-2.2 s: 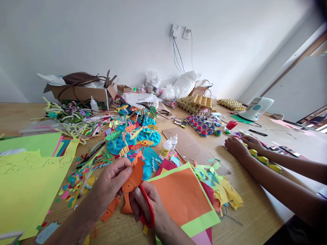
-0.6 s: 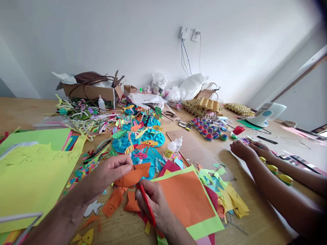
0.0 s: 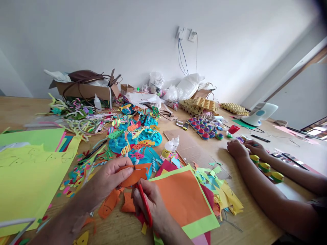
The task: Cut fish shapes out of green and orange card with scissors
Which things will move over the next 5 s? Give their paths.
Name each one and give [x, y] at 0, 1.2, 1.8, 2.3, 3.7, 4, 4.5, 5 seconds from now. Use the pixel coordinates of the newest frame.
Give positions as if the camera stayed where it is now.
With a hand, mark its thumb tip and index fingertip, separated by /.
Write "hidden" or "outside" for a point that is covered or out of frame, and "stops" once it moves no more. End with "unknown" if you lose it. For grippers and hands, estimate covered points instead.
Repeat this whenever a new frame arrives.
orange card fish cutout: [134, 176] [129, 176] [130, 170] [129, 170] [125, 172] stops
left hand: [134, 167]/[129, 177] [129, 165]/[126, 170] [135, 163]/[132, 170] [133, 165]/[132, 171] [131, 167]/[125, 174] [133, 167]/[127, 175] [130, 166]/[125, 175] [133, 167]/[129, 173]
right hand: [134, 186]/[136, 201] [129, 189]/[138, 201] [132, 183]/[136, 199] [132, 185]/[137, 199] [129, 192]/[138, 204] [129, 192]/[136, 203] [129, 192]/[142, 202] [130, 189]/[139, 202]

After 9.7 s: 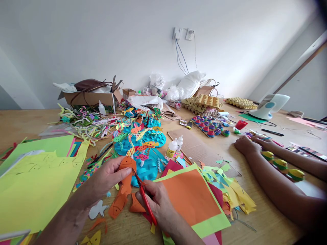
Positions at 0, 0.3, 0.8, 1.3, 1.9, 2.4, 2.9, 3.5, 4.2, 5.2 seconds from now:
orange card fish cutout: [127, 174] [127, 174] [132, 175] [132, 175] [135, 178] [135, 178] [135, 181] [134, 182] [133, 183] [131, 187]
right hand: [135, 193]/[148, 202] [136, 192]/[147, 203] [135, 191]/[140, 202] [137, 191]/[141, 201] [136, 190]/[142, 201] [135, 189]/[139, 199] [137, 185]/[145, 200] [137, 187]/[145, 200] [136, 188]/[148, 200] [137, 192]/[145, 201]

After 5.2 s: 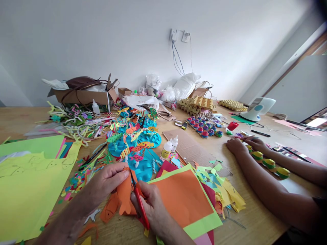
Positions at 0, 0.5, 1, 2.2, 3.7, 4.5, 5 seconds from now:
red-handled scissors: [139, 199] [138, 201] [138, 201] outside stops
orange card fish cutout: [124, 190] [121, 193] [118, 197] [111, 214] [103, 215] [105, 223] [103, 222]
orange card offcut strip: [137, 184] [136, 185] [139, 184] [140, 232] [132, 239] [136, 238] [138, 230]
left hand: [130, 171]/[126, 181] [128, 173]/[124, 183] [128, 175]/[122, 188] [119, 190]/[114, 200] [110, 198]/[109, 192] [115, 203]/[115, 194] [114, 204]/[113, 195]
right hand: [130, 195]/[139, 203] [128, 195]/[139, 205] [128, 196]/[138, 206] outside/[149, 242] [134, 223]/[132, 221] [133, 223]/[132, 224] [137, 216]/[133, 216]

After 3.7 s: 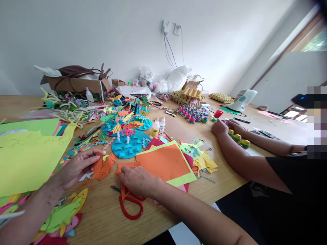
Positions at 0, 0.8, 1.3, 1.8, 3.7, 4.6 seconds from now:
orange card fish cutout: [98, 167] [100, 172] [98, 169] [100, 168] [69, 197] [69, 197]
orange card offcut strip: [123, 190] [126, 189] [128, 184] [129, 186] [131, 177] hidden
right hand: [125, 179]/[123, 179] [123, 178]/[123, 181] [127, 174]/[124, 175] [129, 176]/[129, 179] [137, 181]/[134, 184] [166, 163]/[163, 165]

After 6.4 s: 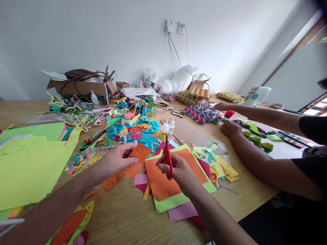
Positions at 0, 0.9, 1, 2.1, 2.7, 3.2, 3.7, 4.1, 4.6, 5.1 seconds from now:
red-handled scissors: [168, 160] [152, 158] [150, 161] [148, 192] [149, 192] [151, 194] [154, 194] stops
orange card piece with fish outline: [136, 160] [131, 157] [129, 155] [121, 145] [122, 147] [125, 148] [125, 151] [125, 153] stops
left hand: [140, 160]/[142, 157] [139, 165]/[144, 164] [138, 163]/[142, 164] [132, 157]/[135, 160] [133, 160]/[136, 162] [134, 163]/[134, 170] [137, 167]/[136, 173] [137, 168]/[137, 175] [137, 169]/[136, 179] [136, 168]/[126, 177]
right hand: [156, 164]/[161, 165] [135, 166]/[145, 159] [134, 167]/[144, 161] [140, 188]/[145, 200] [138, 184]/[148, 201] [138, 187]/[153, 201] [144, 189]/[152, 204] [143, 190]/[152, 205] [142, 190]/[154, 203] [144, 189]/[151, 203]

